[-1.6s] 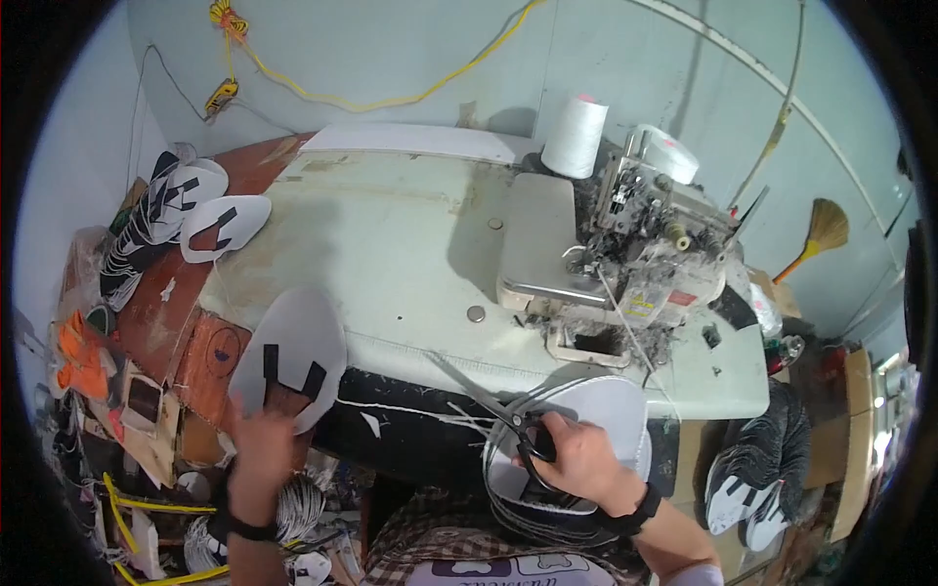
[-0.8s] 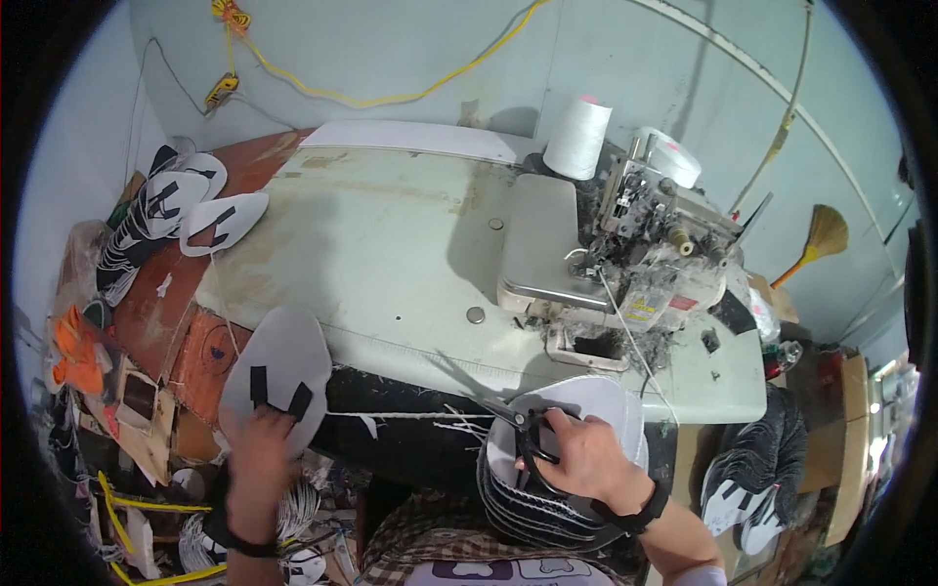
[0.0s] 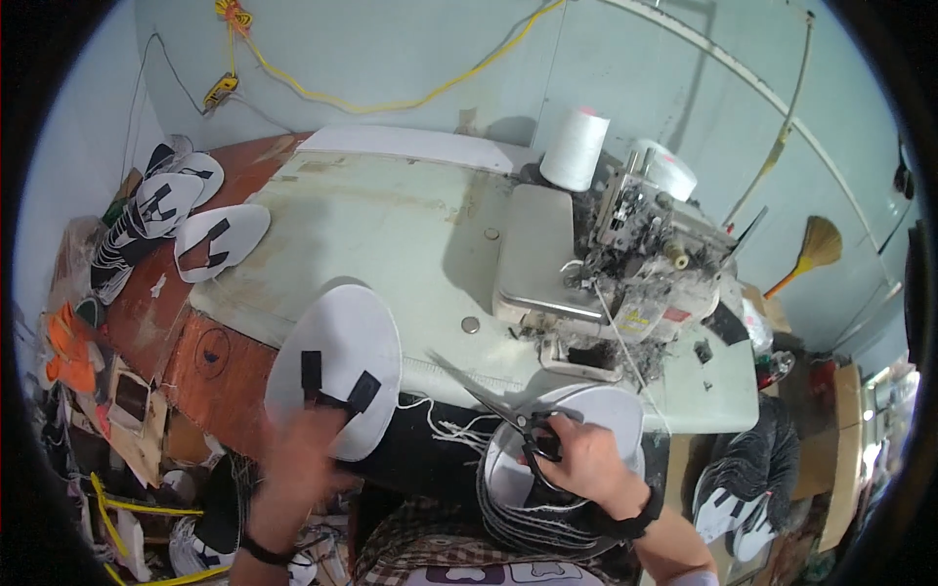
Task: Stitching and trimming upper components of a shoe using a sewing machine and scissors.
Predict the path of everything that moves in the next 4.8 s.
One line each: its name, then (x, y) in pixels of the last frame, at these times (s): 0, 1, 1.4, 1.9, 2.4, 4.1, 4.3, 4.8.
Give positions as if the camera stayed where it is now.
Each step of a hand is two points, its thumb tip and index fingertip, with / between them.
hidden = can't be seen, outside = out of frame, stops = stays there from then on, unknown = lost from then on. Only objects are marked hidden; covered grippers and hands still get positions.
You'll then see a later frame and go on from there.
black-handled scissors: (519, 420) (495, 442) (681, 396) (492, 439) (533, 415) (539, 422) (508, 439) (561, 417)
stack of shoe uppers: (560, 469) (557, 469) (553, 524) (556, 471) (563, 469) stops
white and black shoe upper: (334, 369) (581, 414) hidden hidden hidden hidden hidden hidden
white and black shoe upper: (223, 240) (275, 398) (537, 394) (580, 415) hidden hidden hidden hidden
white and black shoe upper: (169, 202) (169, 202) (169, 202) (290, 424) (577, 422) hidden hidden hidden
white and black shoe upper: hidden hidden hidden hidden hidden (317, 404) (285, 426) (583, 419)
left hand: (356, 468)/(340, 430) (248, 466)/(231, 458) (594, 481)/(574, 474) (275, 503)/(272, 495) (526, 548)/(543, 503) (453, 517)/(464, 471) (286, 506)/(272, 499) (549, 546)/(559, 510)
right hand: (527, 456)/(545, 429) (512, 474)/(533, 434) (601, 433)/(621, 404) (508, 473)/(530, 435) (542, 446)/(560, 420) (550, 452)/(570, 424) (526, 471)/(545, 428) (558, 441)/(577, 414)

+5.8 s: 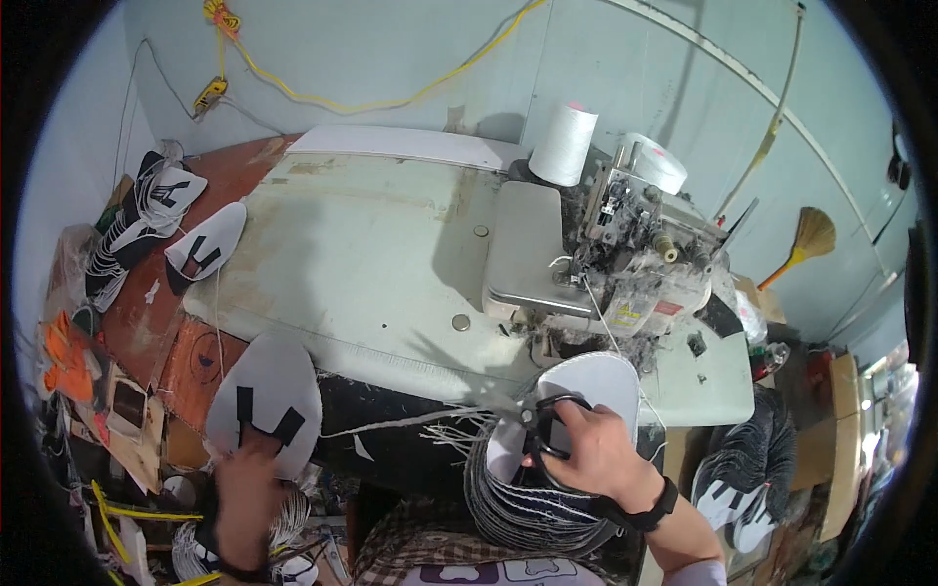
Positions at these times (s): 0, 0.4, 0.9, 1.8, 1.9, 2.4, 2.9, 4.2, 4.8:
black-handled scissors: (528, 416) (589, 405) (523, 417) (521, 430) (506, 418) (548, 412) (603, 401) (548, 392) (690, 376)
stack of shoe uppers: (548, 461) (548, 463) (554, 460) (554, 455) (549, 456) (565, 459) (546, 479) (556, 455) (543, 509)
white and black shoe upper: (575, 403) (548, 423) hidden hidden hidden hidden hidden hidden hidden
white and black shoe upper: (267, 403) (371, 329) (578, 402) hidden hidden hidden hidden hidden hidden
white and black shoe upper: (205, 245) (205, 245) (303, 423) (589, 393) (585, 391) hidden hidden hidden hidden
white and black shoe upper: hidden (207, 249) (207, 249) (288, 415) (318, 435) (582, 402) hidden hidden hidden
white and black shoe upper: hidden hidden hidden (217, 255) (217, 255) (217, 255) (456, 322) hidden hidden
white and black shoe upper: hidden hidden hidden hidden (176, 190) (176, 190) (176, 190) (593, 395) hidden
white and black shoe upper: hidden hidden hidden hidden hidden hidden (176, 204) (319, 368) (568, 362)
left hand: (294, 489)/(282, 457) (397, 434)/(396, 412) (292, 506)/(282, 490) (289, 508)/(280, 491) (295, 538)/(292, 521) (491, 536)/(500, 475) (499, 452)/(502, 416) (344, 442)/(324, 409) (612, 470)/(588, 454)
right hand: (535, 457)/(554, 415) (578, 426)/(587, 402) (538, 457)/(557, 416) (535, 461)/(555, 419) (520, 457)/(544, 415) (549, 437)/(568, 404) (571, 411)/(588, 385) (552, 430)/(572, 401) (635, 387)/(656, 365)

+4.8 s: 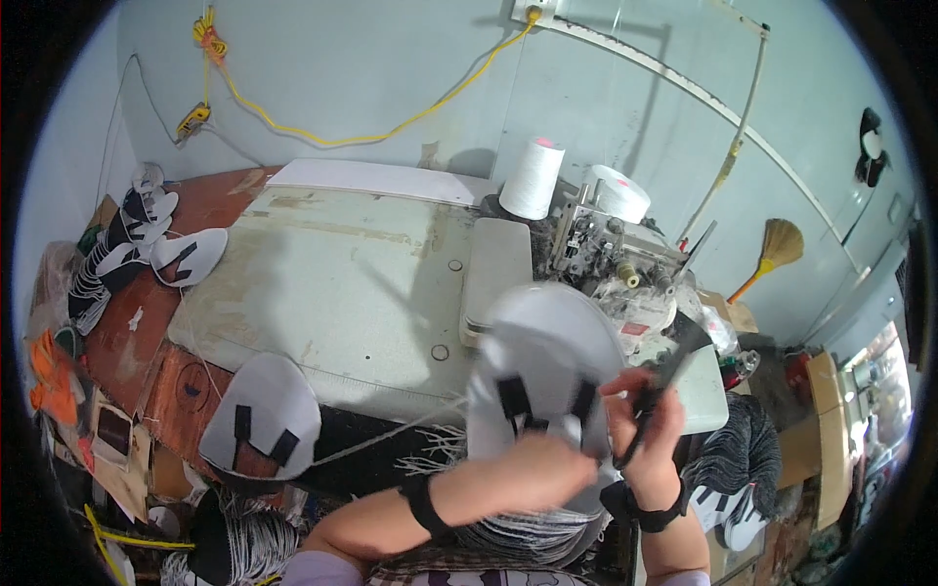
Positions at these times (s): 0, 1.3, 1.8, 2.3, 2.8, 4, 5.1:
black-handled scissors: (657, 388) (470, 428) (544, 407) (527, 405) (518, 411) (477, 401) (562, 392)
stack of shoe uppers: (531, 520) (522, 464) (539, 465) (524, 466) (529, 466) (526, 463) (523, 471)
white and black shoe upper: (261, 418) (561, 391) hidden hidden hidden hidden hidden
white and black shoe upper: (189, 256) (235, 447) (556, 410) hidden hidden hidden hidden
white and black shoe upper: hidden (202, 300) (202, 300) (331, 401) (559, 401) hidden hidden
white and black shoe upper: hidden hidden (179, 282) (179, 282) (252, 395) (571, 391) hidden
white and black shoe upper: hidden hidden hidden (129, 272) (129, 272) (227, 394) (544, 402)
white and black shoe upper: hidden hidden hidden hidden hidden (169, 289) (402, 343)
left hand: (591, 479)/(568, 467) (245, 540)/(236, 518) (540, 532)/(542, 500) (350, 494)/(346, 469) (296, 478)/(285, 438) (189, 466)/(174, 444) (402, 415)/(397, 419)
right hand: (607, 402)/(624, 380) (488, 459)/(506, 411) (538, 425)/(555, 397) (518, 432)/(533, 399) (522, 441)/(538, 405) (489, 433)/(512, 393) (538, 412)/(558, 382)

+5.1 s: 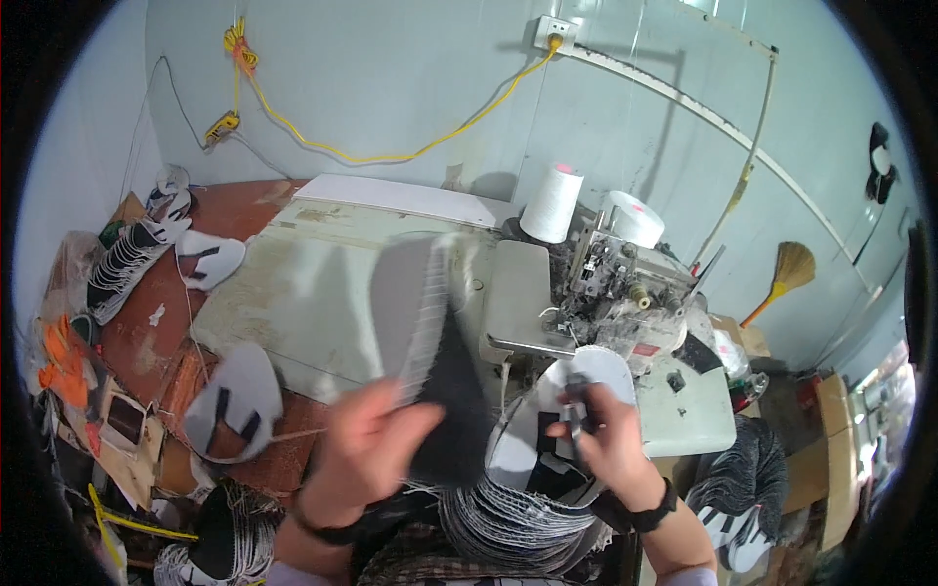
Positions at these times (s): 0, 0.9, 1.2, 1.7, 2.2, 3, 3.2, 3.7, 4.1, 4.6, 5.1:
black-handled scissors: (575, 406) (627, 400) (536, 406) (615, 400) (491, 416) (506, 406) (473, 404) (527, 390) (495, 393) (532, 384) (553, 388)
stack of shoe uppers: (535, 476) (532, 492) (537, 466) (521, 490) (523, 462) (528, 446) (526, 451) (548, 454) (526, 458) (541, 445) (529, 450)
white and black shoe upper: (428, 352) (584, 411) hidden hidden hidden hidden hidden hidden hidden hidden hidden
white and black shoe upper: (234, 403) (452, 345) (567, 403) (576, 406) hidden hidden hidden hidden hidden hidden hidden
white and black shoe upper: (210, 259) (210, 259) (210, 259) (449, 321) (563, 385) hidden hidden hidden hidden hidden hidden
white and black shoe upper: hidden (215, 256) (215, 256) (215, 256) (277, 449) (567, 370) (566, 372) hidden hidden hidden hidden
white and black shoe upper: hidden hidden hidden (183, 302) (183, 302) (273, 419) (272, 415) (564, 387) (561, 384) hidden hidden
white and black shoe upper: hidden hidden hidden hidden hidden (206, 272) (206, 272) (206, 272) (269, 412) (563, 381) (554, 380)
white and black shoe upper: hidden hidden hidden hidden hidden hidden hidden (165, 312) (165, 312) (165, 312) (355, 351)
left hand: (425, 418)/(420, 421) (531, 426)/(520, 425) (397, 495)/(392, 450) (522, 426)/(515, 423) (270, 512)/(265, 504) (270, 489)/(260, 483) (260, 502)/(257, 497) (506, 526)/(507, 477) (297, 521)/(287, 506) (471, 503)/(471, 447) (401, 421)/(394, 415)
right hand: (551, 424)/(571, 396) (593, 406)/(613, 382) (542, 438)/(558, 407) (577, 412)/(595, 380) (511, 447)/(528, 402) (515, 442)/(538, 394) (494, 438)/(514, 392) (544, 419)/(559, 387) (511, 426)/(532, 388) (541, 418)/(559, 387) (542, 414)/(568, 389)

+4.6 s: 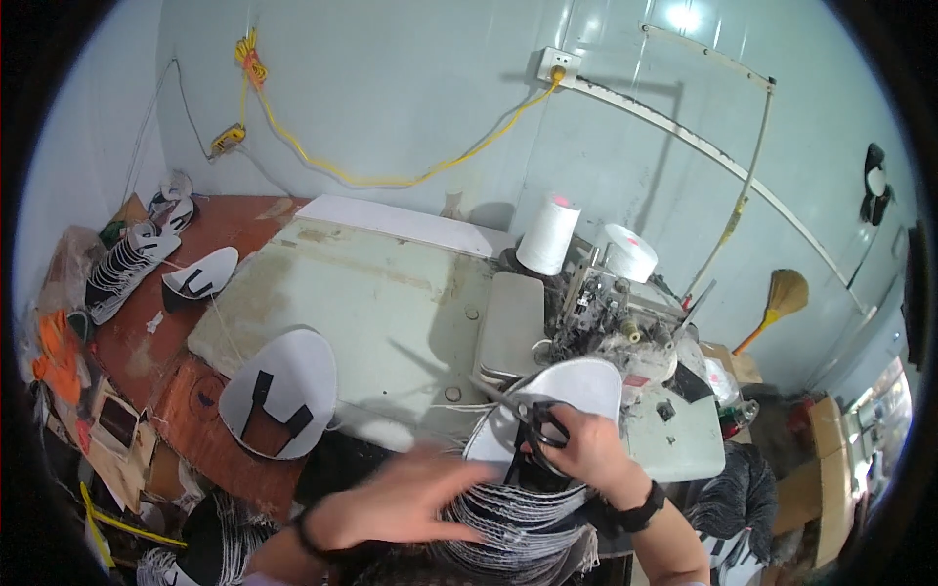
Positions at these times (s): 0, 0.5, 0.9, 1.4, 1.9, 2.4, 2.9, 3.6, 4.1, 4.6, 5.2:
black-handled scissors: (523, 413) (544, 417) (521, 416) (521, 424) (525, 409) (645, 371) (492, 423) (526, 395) (485, 383) (510, 379) (497, 378)
stack of shoe uppers: (531, 472) (519, 476) (536, 481) (518, 482) (519, 485) (511, 505) (514, 475) (518, 472) (522, 470) (537, 471) (551, 465)
white and black shoe upper: (278, 393) (354, 379) (552, 412) (550, 413) (552, 410) hidden hidden hidden hidden hidden hidden
white and black shoe upper: (199, 275) (199, 275) (199, 275) (330, 488) (262, 459) (485, 312) (557, 387) hidden hidden hidden hidden
white and black shoe upper: hidden (174, 356) (174, 356) (174, 356) (174, 356) (174, 356) (268, 426) (548, 402) (562, 394) (557, 408) (577, 396)
white and black shoe upper: hidden hidden hidden hidden hidden (188, 278) (188, 278) (188, 278) (209, 335) (330, 389) (323, 363)
left hand: (462, 525)/(463, 472) (399, 446)/(391, 440) (489, 556)/(485, 503) (363, 564)/(332, 529) (236, 505)/(232, 494) (546, 428)/(543, 421) (275, 495)/(267, 490) (399, 465)/(398, 417) (273, 438)/(258, 426) (321, 423)/(302, 394) (294, 426)/(268, 359)
right hand: (531, 446)/(550, 416) (532, 442)/(558, 418) (533, 444)/(549, 417) (530, 462)/(552, 426) (533, 459)/(556, 406) (600, 380)/(616, 360) (509, 454)/(528, 412) (540, 424)/(558, 398) (505, 422)/(529, 381) (521, 421)/(554, 376) (510, 415)/(544, 377)

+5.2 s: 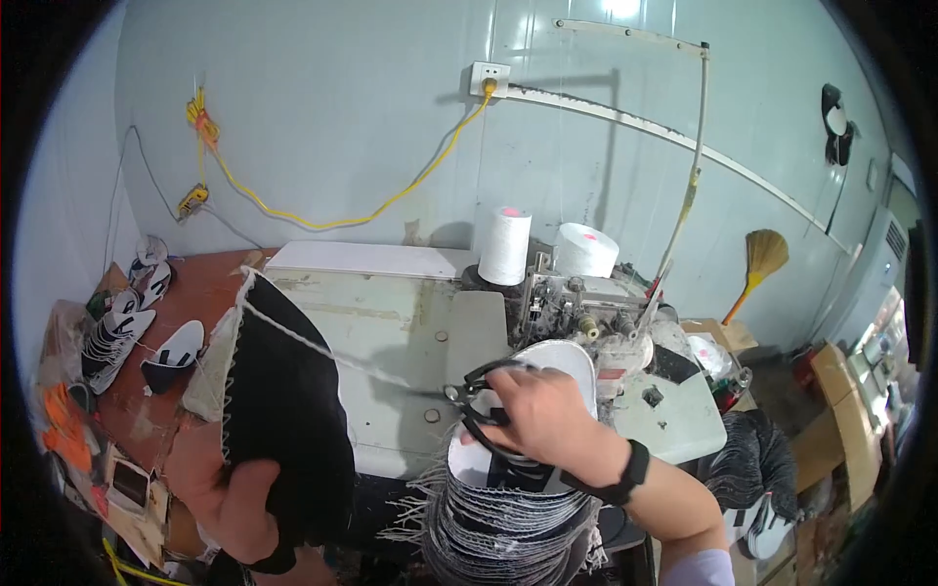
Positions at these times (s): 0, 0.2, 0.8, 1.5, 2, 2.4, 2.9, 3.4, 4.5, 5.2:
black-handled scissors: (459, 396) (548, 371) (473, 412) (498, 400) (562, 388) (489, 408) (592, 347) (471, 420) (542, 381) (469, 402)
stack of shoe uppers: (513, 472) (496, 477) (481, 476) (504, 476) (451, 505) (484, 477) (474, 502) (481, 481) (474, 483) (486, 479)
white and black shoe upper: (528, 403) (504, 425) hidden hidden hidden hidden hidden hidden hidden hidden
white and black shoe upper: (286, 403) (353, 367) (506, 394) hidden hidden hidden hidden hidden hidden hidden
white and black shoe upper: (171, 341) (171, 341) (254, 468) (518, 407) hidden hidden hidden hidden hidden hidden
white and black shoe upper: (173, 355) (173, 355) (173, 355) (173, 355) (334, 369) (505, 396) hidden hidden hidden hidden
white and black shoe upper: hidden hidden hidden (159, 388) (159, 388) (277, 437) (359, 356) (488, 398) hidden hidden
white and black shoe upper: hidden hidden hidden hidden (140, 366) (140, 366) (140, 366) (255, 487) (511, 400) hidden
white and black shoe upper: hidden hidden hidden hidden hidden hidden (152, 396) (152, 396) (334, 365) (528, 389)
white and black shoe upper: hidden hidden hidden hidden hidden hidden hidden (138, 329) (138, 329) (290, 442)
left hand: (261, 458)/(236, 404) (362, 397)/(341, 338) (270, 517)/(258, 509) (467, 558)/(457, 493) (443, 462)/(446, 418) (351, 510)/(325, 479) (522, 395)/(515, 395) (315, 561)/(303, 547) (411, 422)/(410, 391) (308, 556)/(301, 531)
right hand: (477, 429)/(506, 388) (523, 382)/(540, 358) (489, 451)/(503, 396) (507, 424)/(522, 396) (522, 395)/(538, 367) (497, 440)/(515, 403) (553, 387)/(567, 360) (492, 449)/(502, 402) (517, 401)/(538, 370) (493, 433)/(503, 391)

